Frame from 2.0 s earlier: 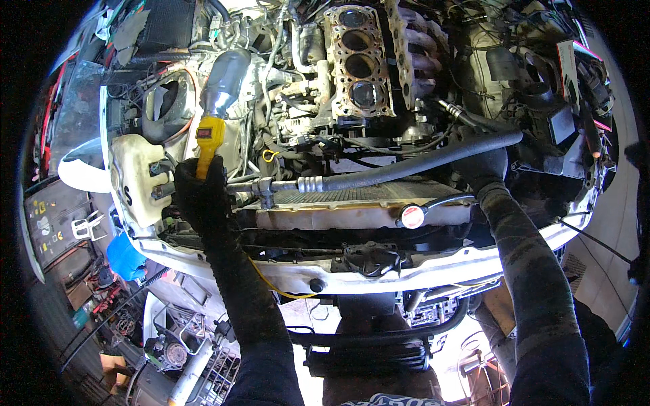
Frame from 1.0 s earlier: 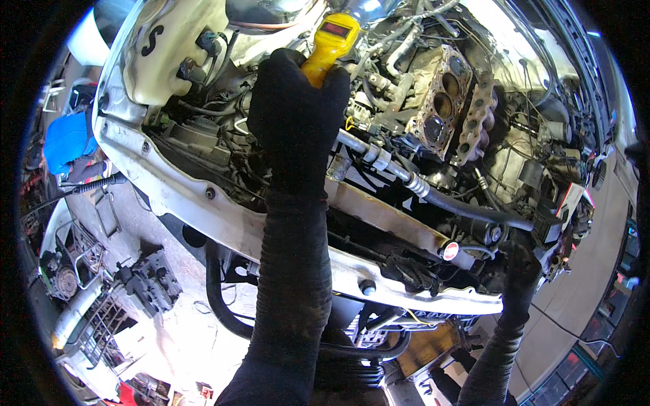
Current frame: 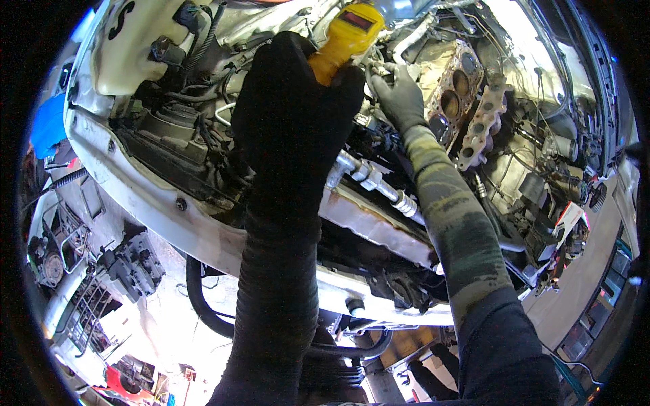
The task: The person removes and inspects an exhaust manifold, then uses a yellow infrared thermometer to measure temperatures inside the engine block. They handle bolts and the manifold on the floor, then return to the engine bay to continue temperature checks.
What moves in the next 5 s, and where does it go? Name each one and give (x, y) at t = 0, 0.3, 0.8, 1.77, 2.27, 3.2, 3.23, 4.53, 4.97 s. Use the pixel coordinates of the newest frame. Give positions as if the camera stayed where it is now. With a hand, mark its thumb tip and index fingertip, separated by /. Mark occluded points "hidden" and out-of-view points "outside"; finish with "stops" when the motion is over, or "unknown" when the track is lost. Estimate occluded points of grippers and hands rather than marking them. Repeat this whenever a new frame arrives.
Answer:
yellow corded work light: (357, 20) (351, 21) (336, 23) (346, 30) (362, 30) (391, 85) (386, 84) (406, 204) (406, 204)
left hand: (358, 72)/(313, 64) (347, 72)/(305, 61) (334, 70)/(295, 69) (339, 78)/(302, 68) (339, 78)/(303, 59) (370, 91)/(368, 64) (363, 93)/(361, 65) (244, 315)/(241, 296) (246, 313)/(243, 293)
right hand: (374, 76)/(387, 69) (377, 79)/(384, 59) (365, 67)/(361, 54) (356, 62)/(362, 53) (470, 264)/(489, 238) (343, 356)/(354, 347) (342, 356)/(353, 347) (348, 337)/(348, 334) (354, 338)/(353, 333)

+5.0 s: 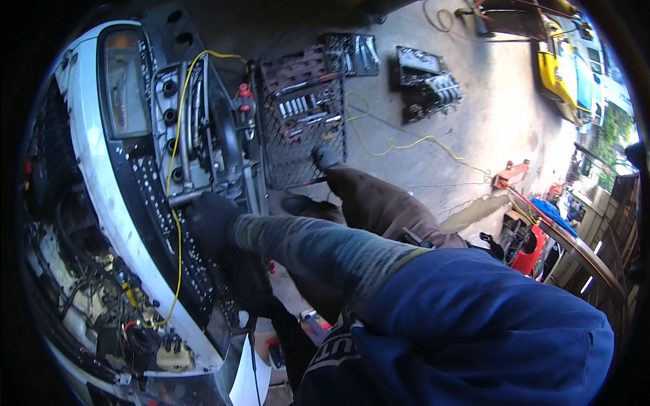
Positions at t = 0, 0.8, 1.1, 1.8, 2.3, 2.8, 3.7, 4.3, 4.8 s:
left hand: (240, 285)/(231, 286) (236, 288)/(228, 288) (233, 265)/(224, 263) (255, 220)/(247, 215) (298, 209)/(292, 205) (312, 191)/(307, 189) (424, 142)/(417, 138) (441, 182)/(435, 183) (458, 193)/(456, 196)
right hand: (195, 230)/(196, 225) (191, 236)/(193, 234) (171, 242)/(171, 236) (180, 239)/(179, 230) (388, 208)/(388, 207) (403, 247)/(403, 244) (467, 185)/(464, 184) (456, 171)/(453, 169) (477, 183)/(476, 182)

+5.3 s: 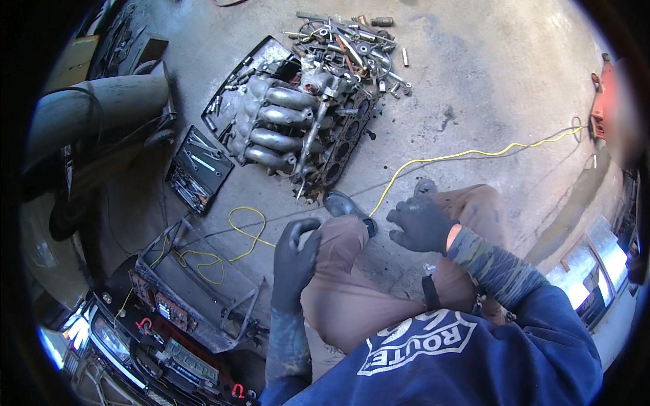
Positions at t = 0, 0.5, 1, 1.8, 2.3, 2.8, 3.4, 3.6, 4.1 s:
left hand: (320, 236)/(318, 227) (376, 186)/(366, 168) (317, 161)/(302, 147) (350, 168)/(338, 152) (296, 167)/(283, 155) (238, 170)/(236, 161) (243, 166)/(239, 150) (238, 161)/(237, 144) (232, 156)/(236, 140)
right hand: (394, 235)/(394, 220) (357, 155)/(358, 144) (346, 142)/(346, 133) (318, 98)/(308, 97) (329, 110)/(318, 102) (354, 105)/(343, 103) (345, 89)/(343, 71) (343, 87)/(340, 70) (343, 91)/(337, 74)

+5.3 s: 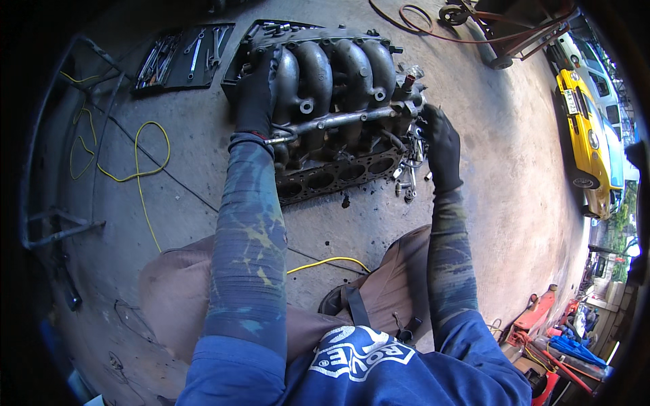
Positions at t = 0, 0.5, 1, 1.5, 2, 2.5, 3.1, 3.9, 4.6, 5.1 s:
cylinder head with intake manifold: (327, 112) (330, 110) (328, 112) (323, 113) (321, 115) (319, 113) (319, 116) (315, 117) (316, 117) (311, 114)
left hand: (272, 50)/(262, 52) (269, 65)/(267, 46) (267, 65)/(266, 46) (267, 58)/(262, 45) (261, 48)/(258, 50) (259, 44)/(265, 46) (260, 45)/(265, 47) (258, 42)/(264, 48) (252, 41)/(264, 48) (250, 41)/(260, 46)
right hand: (429, 118)/(424, 111) (394, 152)/(401, 138) (375, 167)/(380, 164) (424, 164)/(420, 161) (376, 209)/(379, 200) (378, 208)/(379, 200) (375, 207)/(378, 198) (372, 207)/(375, 197) (371, 202)/(373, 194) (365, 199)/(365, 190)

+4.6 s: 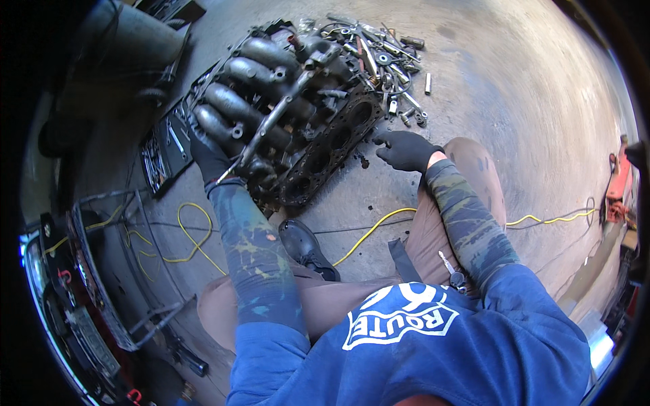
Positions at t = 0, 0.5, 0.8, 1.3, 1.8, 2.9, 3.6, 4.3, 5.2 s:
cylinder head with intake manifold: (284, 117) (280, 117) (275, 117) (266, 121) (263, 113) (277, 99) (288, 116) (279, 123) (283, 122)
left hand: (189, 112)/(204, 106) (188, 114)/(201, 107) (188, 114)/(201, 107) (183, 117)/(196, 111) (197, 106)/(207, 101) (258, 69)/(263, 68) (193, 126)/(200, 118) (185, 130)/(193, 121) (192, 126)/(202, 135)
right hand: (377, 151)/(379, 141) (369, 152)/(369, 143) (365, 153)/(364, 141) (366, 142)/(360, 128) (348, 123)/(348, 108) (351, 97)/(354, 95) (374, 80)/(373, 78) (362, 88)/(360, 84) (371, 92)/(362, 80)

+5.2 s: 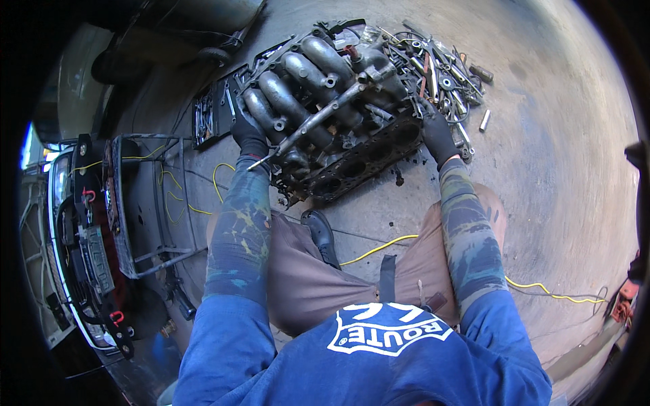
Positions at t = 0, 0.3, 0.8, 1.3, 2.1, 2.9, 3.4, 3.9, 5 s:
cylinder head with intake manifold: (327, 120) (328, 119) (329, 116) (326, 117) (330, 115) (330, 114) (339, 113) (350, 114) (292, 122)
left hand: (240, 100)/(249, 109) (239, 97)/(251, 105) (235, 98)/(251, 101) (239, 99)/(252, 110) (246, 100)/(243, 98) (250, 95)/(242, 92) (252, 90)/(265, 91) (260, 87)/(277, 81) (260, 84)/(273, 78)
right hand: (421, 113)/(415, 98) (415, 111)/(415, 99) (415, 113)/(413, 101) (420, 118)/(415, 101) (418, 117)/(417, 98) (415, 104)/(418, 96) (434, 119)/(434, 111) (441, 107)/(438, 106) (460, 122)/(471, 121)

